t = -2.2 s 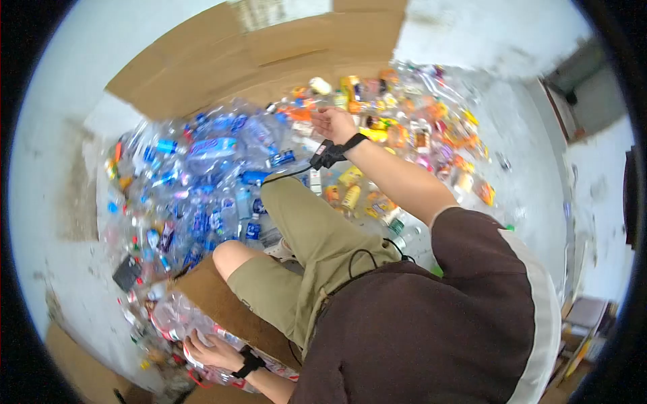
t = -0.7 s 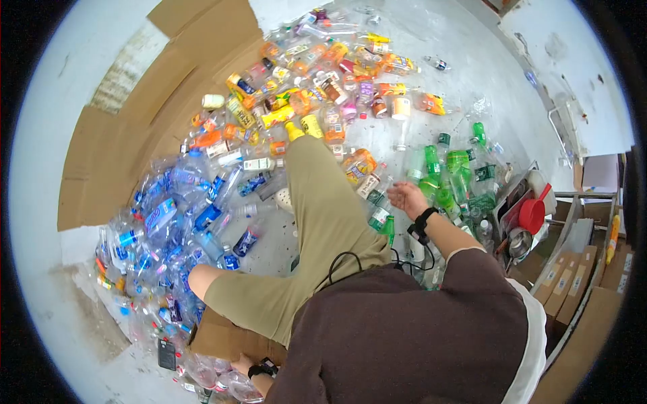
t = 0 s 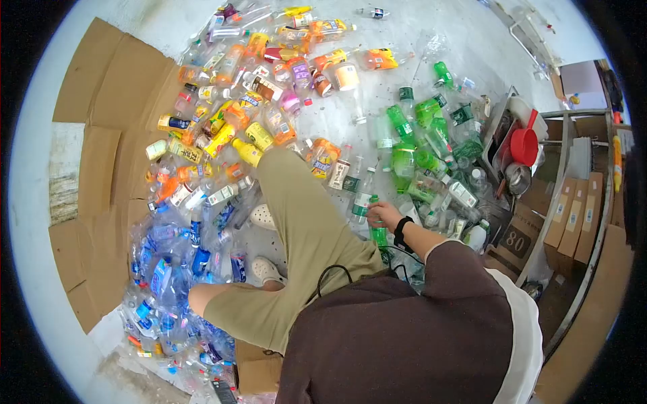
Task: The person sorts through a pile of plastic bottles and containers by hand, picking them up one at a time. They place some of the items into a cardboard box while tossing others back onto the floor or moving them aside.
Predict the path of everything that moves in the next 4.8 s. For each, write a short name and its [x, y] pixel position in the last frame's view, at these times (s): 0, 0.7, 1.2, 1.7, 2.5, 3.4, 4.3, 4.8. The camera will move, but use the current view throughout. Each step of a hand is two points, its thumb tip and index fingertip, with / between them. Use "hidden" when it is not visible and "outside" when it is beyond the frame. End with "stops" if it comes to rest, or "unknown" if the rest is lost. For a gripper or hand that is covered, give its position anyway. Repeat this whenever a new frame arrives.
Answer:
open cardboard box: [258, 369] [266, 362] [274, 364] [280, 387] outside [241, 370] [224, 356] [215, 352]
left hand: [282, 356]/[275, 360] [296, 347]/[291, 350] [309, 350]/[305, 353] outside outside [246, 402]/[243, 402] [234, 376]/[230, 381] unknown
right hand: [371, 210]/[368, 208] [364, 209]/[362, 206] [359, 218]/[357, 213] [344, 197]/[343, 195] [337, 193]/[336, 191] [357, 205]/[355, 201] [354, 204]/[351, 201] unknown

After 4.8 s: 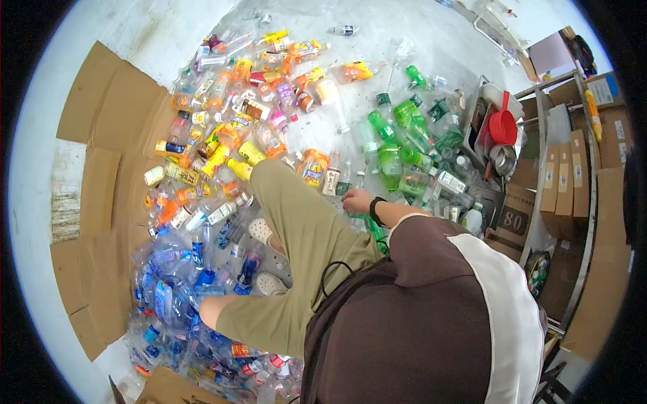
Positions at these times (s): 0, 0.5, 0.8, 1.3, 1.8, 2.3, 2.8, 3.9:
open cardboard box: [226, 372] [217, 369] [234, 371] [229, 356] [235, 363] [232, 374] [237, 374] [174, 325]

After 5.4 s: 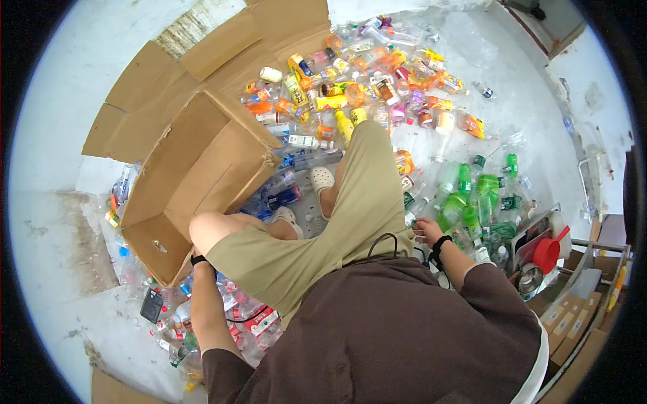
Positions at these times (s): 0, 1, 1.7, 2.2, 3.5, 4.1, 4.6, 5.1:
open cardboard box: [197, 182] [188, 179] [178, 197] [183, 196] [192, 181] [224, 161] [196, 180] [198, 172]
left hand: [218, 231]/[219, 223] [257, 168]/[262, 158] [232, 159]/[235, 151] [249, 151]/[251, 143] [255, 151]/[253, 139] [172, 151]/[173, 132] [225, 194]/[217, 180] [235, 183]/[231, 178]
right hand: [417, 223]/[414, 221] [418, 219]/[416, 219] [420, 220]/[418, 218] [455, 229]/[452, 224] [440, 246]/[438, 241] [433, 240]/[430, 238] [439, 239]/[437, 235] [462, 222]/[459, 220]

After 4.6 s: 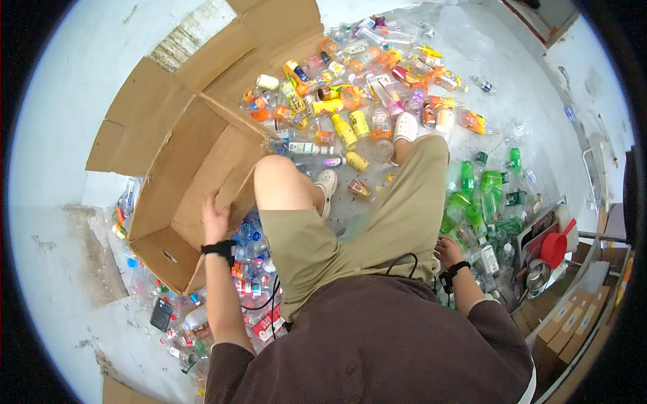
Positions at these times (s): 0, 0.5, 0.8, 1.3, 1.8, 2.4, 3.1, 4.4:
open cardboard box: [197, 192] [199, 183] [208, 180] stops
clear Ganten water bottle: [318, 162] [318, 162] [318, 162] [318, 162] [338, 154] [299, 94] [274, 242] [292, 181]
left hand: [225, 206]/[216, 192] [234, 194]/[230, 189] [245, 200]/[241, 195] [307, 122]/[311, 110] [336, 128]/[343, 127] [290, 117]/[281, 112] [269, 255]/[268, 265] [290, 229]/[295, 200]
right hand: [442, 240]/[440, 236] [464, 222]/[461, 219] [497, 128]/[489, 119] [404, 70]/[397, 67] [399, 78]/[394, 76] [397, 90]/[392, 88] [413, 123]/[404, 120] [348, 227]/[344, 200]

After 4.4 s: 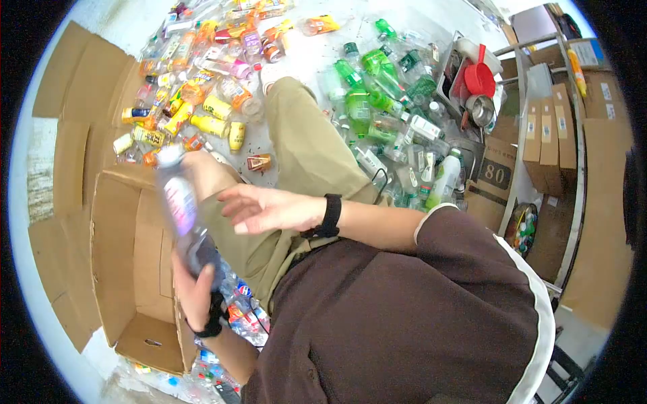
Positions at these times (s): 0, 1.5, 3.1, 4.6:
clear Ganten water bottle: [185, 217] [252, 316] hidden hidden
left hand: [207, 268]/[191, 239] [265, 314]/[265, 321] [199, 400]/[202, 390] [197, 297]/[187, 289]
right hand: [240, 230]/[222, 203] [221, 216]/[215, 205] [228, 190]/[221, 183] [284, 133]/[274, 130]

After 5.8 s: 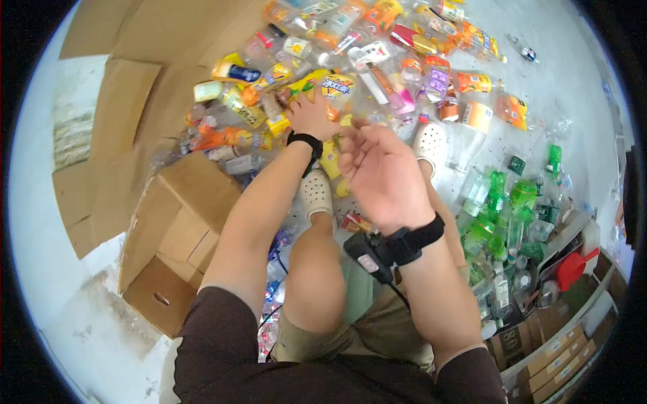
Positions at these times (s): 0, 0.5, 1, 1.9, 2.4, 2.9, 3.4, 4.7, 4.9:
clear bottle with orange-yellow label: [335, 93] [154, 286] [233, 242] [227, 250] [227, 250] [227, 250] [227, 250] hidden hidden
clear bottle with orange-yellow label: [376, 141] [376, 141] [376, 141] [379, 127] [291, 142] [197, 233] [216, 221] hidden hidden
clear bottle with orange-yellow label: hidden [408, 219] [408, 219] [408, 219] [408, 219] [408, 219] [408, 219] [428, 197] [428, 201]
left hand: [333, 124]/[316, 87] [179, 294]/[146, 274] [236, 251]/[222, 226] [398, 146]/[369, 116] [275, 173]/[260, 131] [195, 252]/[182, 230] [210, 234]/[203, 217] [360, 199]/[368, 172] [362, 201]/[370, 174]
right hand: [368, 129]/[360, 124] [341, 148]/[332, 141] [335, 150]/[326, 145] [446, 148]/[437, 138] [412, 143]/[406, 133] [350, 151]/[341, 143] [371, 138]/[363, 132] [419, 205]/[415, 193] [422, 213]/[415, 201]

